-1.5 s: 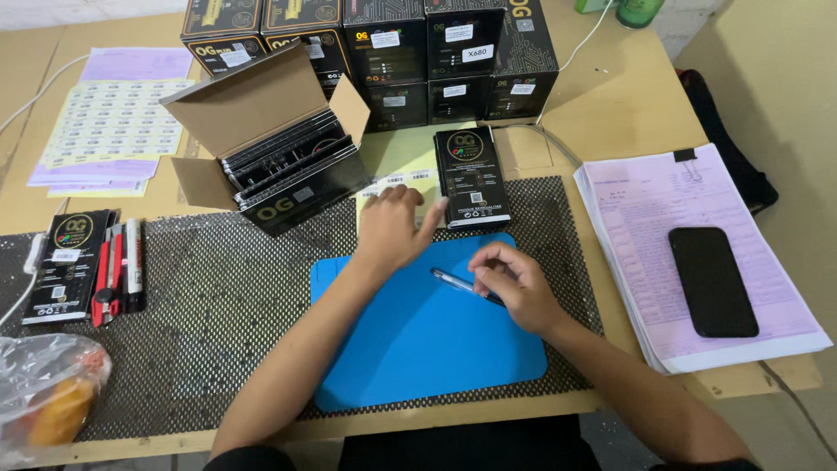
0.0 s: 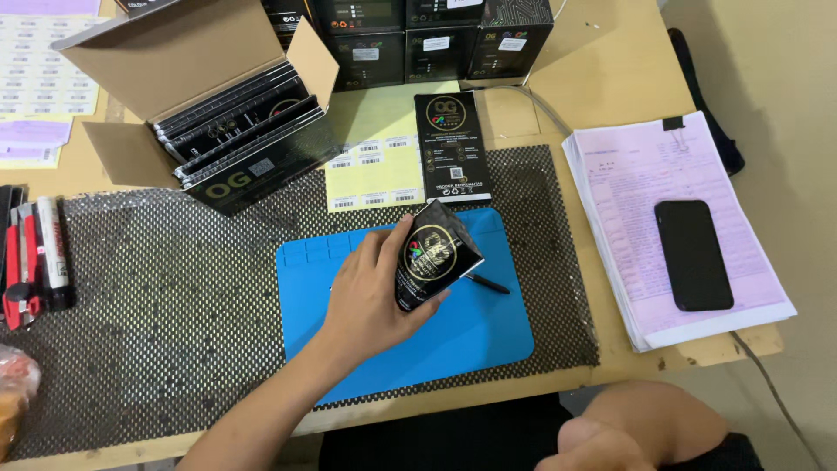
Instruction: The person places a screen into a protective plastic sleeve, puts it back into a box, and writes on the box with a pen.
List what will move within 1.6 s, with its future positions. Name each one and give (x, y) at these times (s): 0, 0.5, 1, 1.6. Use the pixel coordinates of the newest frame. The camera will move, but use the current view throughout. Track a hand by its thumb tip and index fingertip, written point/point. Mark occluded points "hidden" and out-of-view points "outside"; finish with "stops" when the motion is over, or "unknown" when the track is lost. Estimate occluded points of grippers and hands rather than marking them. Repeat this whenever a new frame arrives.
flat black OG screen box: (426, 262) (423, 266) (423, 266) (413, 279)
left hand: (444, 294)/(409, 218) (440, 296)/(405, 222) (440, 295)/(406, 222) (426, 302)/(431, 241)

